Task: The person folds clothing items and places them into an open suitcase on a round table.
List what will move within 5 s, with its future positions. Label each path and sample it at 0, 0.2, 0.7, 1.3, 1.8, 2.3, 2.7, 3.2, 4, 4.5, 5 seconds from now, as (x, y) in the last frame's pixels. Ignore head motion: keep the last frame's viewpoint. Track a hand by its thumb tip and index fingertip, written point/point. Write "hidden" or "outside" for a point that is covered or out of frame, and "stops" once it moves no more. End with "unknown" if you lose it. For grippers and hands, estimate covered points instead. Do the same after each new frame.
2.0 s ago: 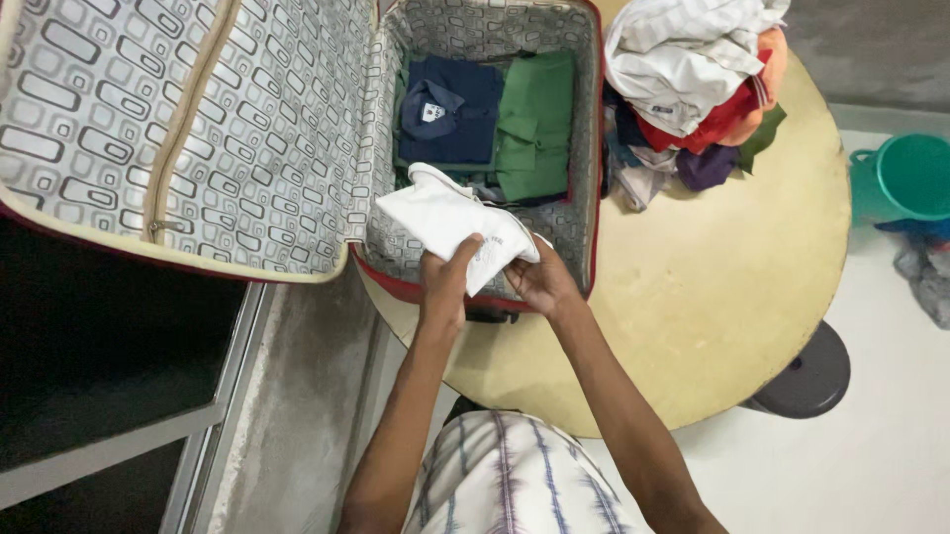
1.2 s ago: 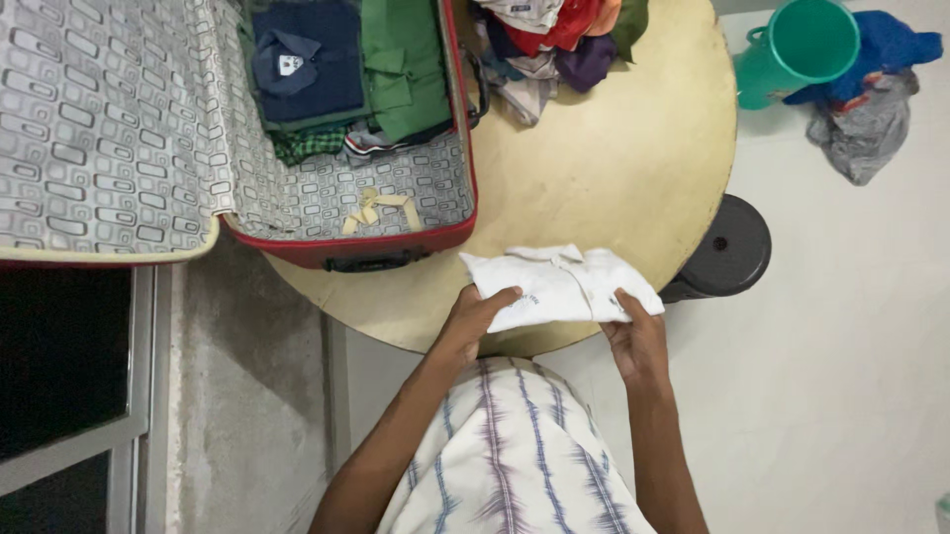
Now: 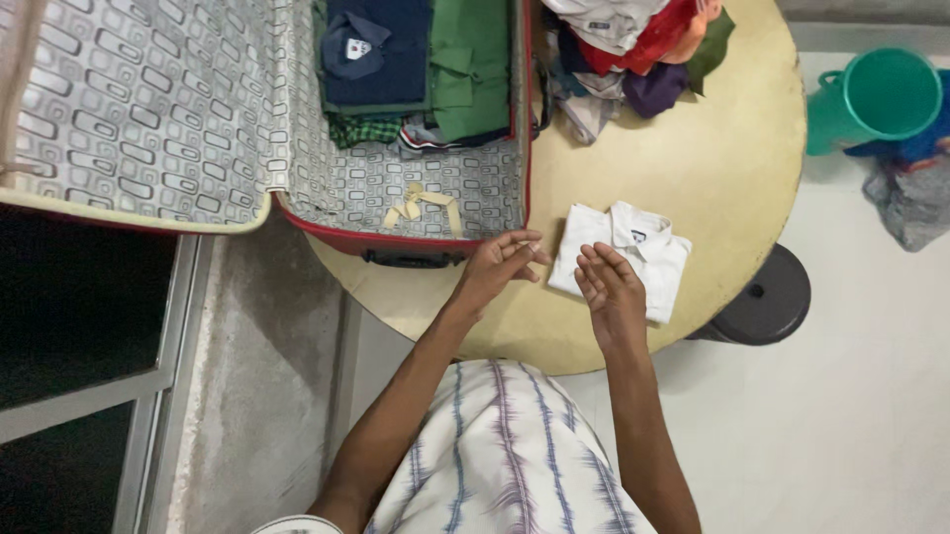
navy folded shirt with white label: (377, 50) (377, 50) (377, 50) (377, 50) (377, 50) (387, 79) (403, 121) (451, 155) (603, 313) (640, 273) (623, 267)
left hand: (532, 246)/(539, 238) (494, 209)/(502, 200) (434, 162)/(441, 161) (439, 128)/(447, 131) (433, 135)/(442, 136) (413, 133)/(409, 134) (414, 146)/(409, 142) (433, 179)/(434, 172) (570, 307)/(570, 296) (592, 278)/(586, 266) (558, 296)/(550, 282)
right hand: (598, 263)/(598, 249) (556, 222)/(556, 208) (476, 155)/(477, 151) (456, 119)/(461, 118) (441, 117)/(456, 116) (425, 151)/(434, 153) (464, 125)/(456, 146) (524, 156)/(519, 149) (660, 335)/(655, 328) (687, 314)/(689, 303) (651, 326)/(652, 317)

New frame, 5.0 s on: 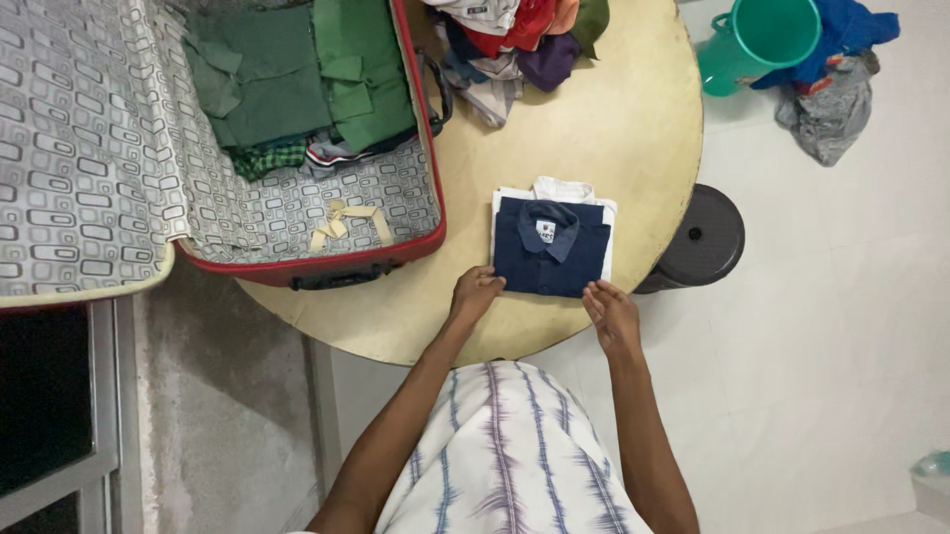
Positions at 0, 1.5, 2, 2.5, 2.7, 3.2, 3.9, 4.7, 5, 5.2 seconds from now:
dark grey-green folded shirt: (260, 77) (260, 77) (260, 77) (260, 77) (260, 77) (299, 105) (320, 176) (500, 213) (571, 264) (584, 265)
left hand: (504, 278)/(496, 268) (359, 153)/(368, 158) (361, 159)/(369, 162) (333, 146)/(345, 149) (328, 147)/(344, 153) (329, 153)/(332, 159) (297, 201)/(295, 194) (445, 232)/(443, 214) (519, 258)/(522, 251) (537, 250)/(539, 250)
right hand: (596, 286)/(597, 277) (380, 146)/(387, 140) (363, 139)/(374, 137) (357, 142)/(368, 143) (343, 132)/(356, 125) (340, 163)/(353, 165) (384, 157)/(385, 161) (588, 212)/(577, 205) (645, 271)/(635, 267) (663, 273)/(653, 270)

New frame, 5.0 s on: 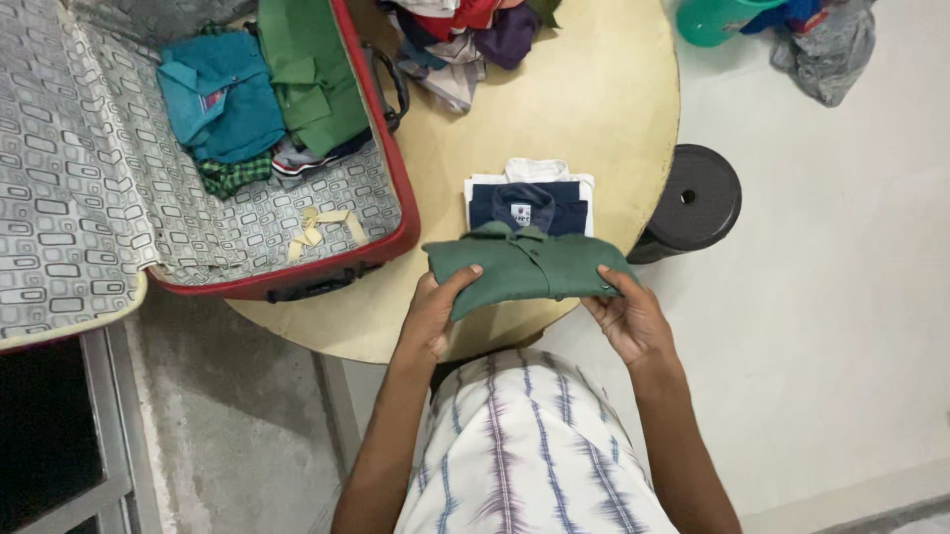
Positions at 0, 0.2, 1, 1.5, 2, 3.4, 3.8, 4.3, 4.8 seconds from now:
dark grey-green folded shirt: (530, 268) (547, 266) (546, 218) stops
bright green folded shirt: (312, 74) (312, 74) (312, 74) (312, 74) (312, 74) (348, 123) (343, 159) (312, 230) (367, 234)
left hand: (474, 269)/(480, 260) (496, 257)/(502, 256) (482, 265)/(480, 262) (425, 228)/(431, 212) (354, 184)/(361, 177) (339, 160)/(362, 166) (333, 192)/(334, 186) (280, 250)/(264, 235) (308, 285)/(285, 252)
right hand: (607, 268)/(599, 264) (628, 268)/(621, 264) (588, 278)/(589, 273) (458, 216)/(459, 206) (375, 175)/(379, 168) (353, 186)/(358, 184) (366, 188)/(372, 202) (368, 193)/(367, 191) (447, 206)/(448, 204)

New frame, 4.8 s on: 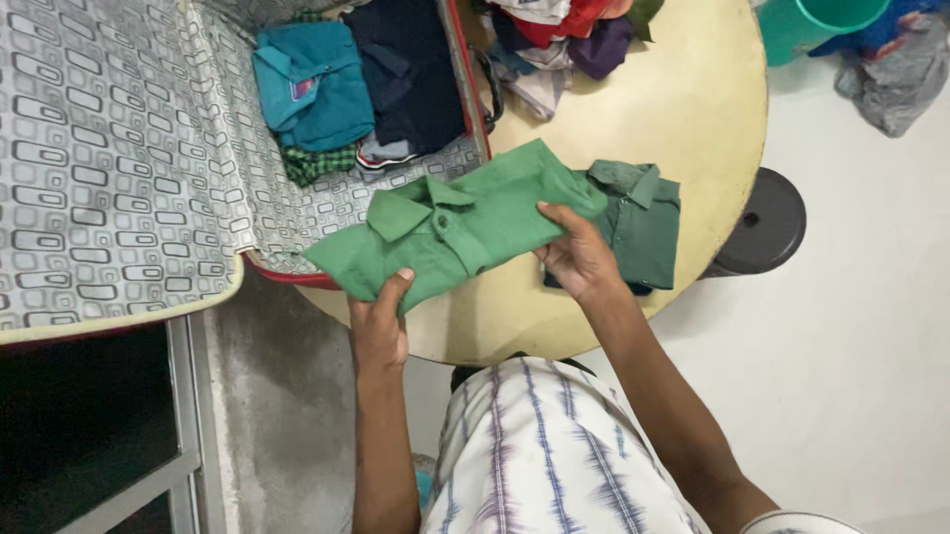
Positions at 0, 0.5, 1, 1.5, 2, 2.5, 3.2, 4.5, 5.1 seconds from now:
bright green folded shirt: (457, 227) (630, 277) (647, 225) (627, 233) stops
teal folded shirt: (313, 85) (313, 85) (313, 85) (313, 85) (313, 85) (313, 85) (338, 104) (373, 200) (449, 230)
left hand: (406, 277)/(380, 239) (577, 283)/(578, 270) (576, 235)/(574, 230) (557, 266)/(553, 260) (509, 235)/(513, 221) (400, 190)/(409, 184) (378, 184)/(384, 183) (369, 205)/(356, 196) (423, 250)/(408, 220)
right hand: (546, 206)/(546, 203) (704, 293)/(700, 283) (713, 264)/(711, 255) (651, 284)/(645, 281) (546, 229)/(547, 217) (434, 172)/(438, 167) (394, 133)/(400, 142) (440, 174)/(436, 182) (527, 204)/(519, 201)

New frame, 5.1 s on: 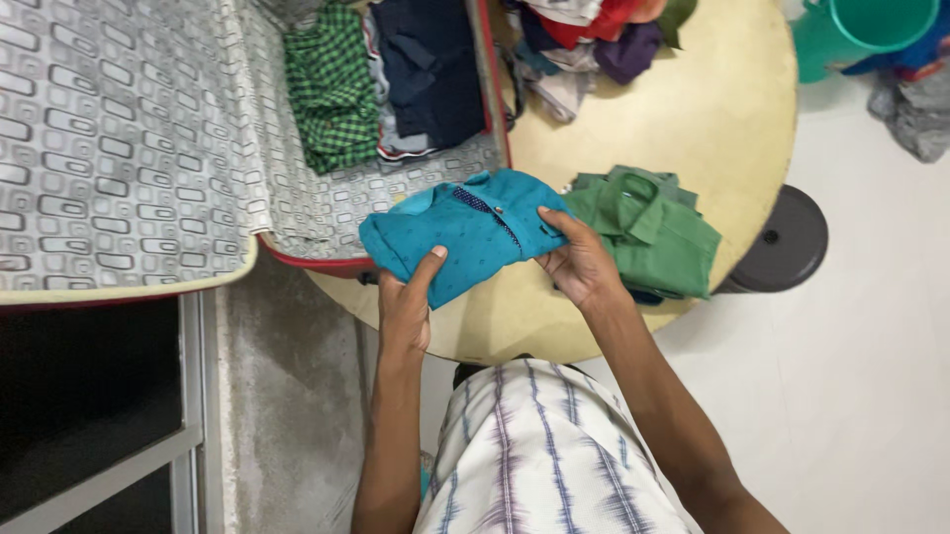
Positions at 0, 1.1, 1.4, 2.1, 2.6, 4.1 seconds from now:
teal folded shirt: (466, 233) (679, 216) (631, 235) stops
green checked shirt: (331, 89) (331, 89) (331, 89) (331, 89) (331, 89) (358, 121)
left hand: (441, 252)/(426, 222) (620, 218)/(616, 213) (565, 258)/(556, 254) (530, 239)/(535, 230) (414, 196)/(421, 191) (368, 180)/(389, 184)
right hand: (544, 210)/(536, 207) (752, 255)/(749, 244) (668, 293)/(663, 291) (564, 240)/(560, 231) (440, 189)/(442, 182) (388, 179)/(398, 182)

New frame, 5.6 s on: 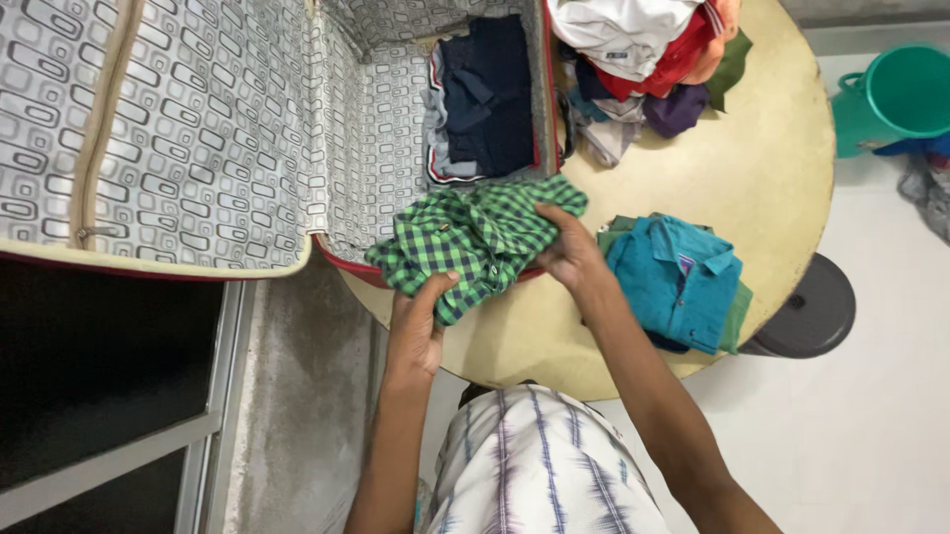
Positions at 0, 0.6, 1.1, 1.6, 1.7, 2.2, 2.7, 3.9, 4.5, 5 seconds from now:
green checked shirt: (475, 242) (652, 288) (718, 255) (669, 271) stops
plain dark navy folded shirt: (488, 96) (488, 96) (488, 96) (488, 96) (488, 96) (488, 96) (488, 96) (485, 123) (486, 113) (464, 150)
left hand: (452, 277)/(437, 248) (558, 277)/(545, 273) (638, 223)/(627, 215) (567, 283)/(561, 277) (564, 287)/(558, 282) (575, 278)/(573, 272) (492, 219)/(495, 218) (478, 204)/(479, 205) (479, 200)/(483, 205) (457, 195)/(464, 203)
right hand: (538, 206)/(531, 199) (731, 299)/(730, 291) (792, 290)/(787, 283) (697, 331)/(694, 330) (690, 334)/(685, 331) (615, 299)/(613, 296) (537, 228)/(537, 224) (508, 166)/(532, 149) (509, 150)/(521, 163) (464, 212)/(465, 223)

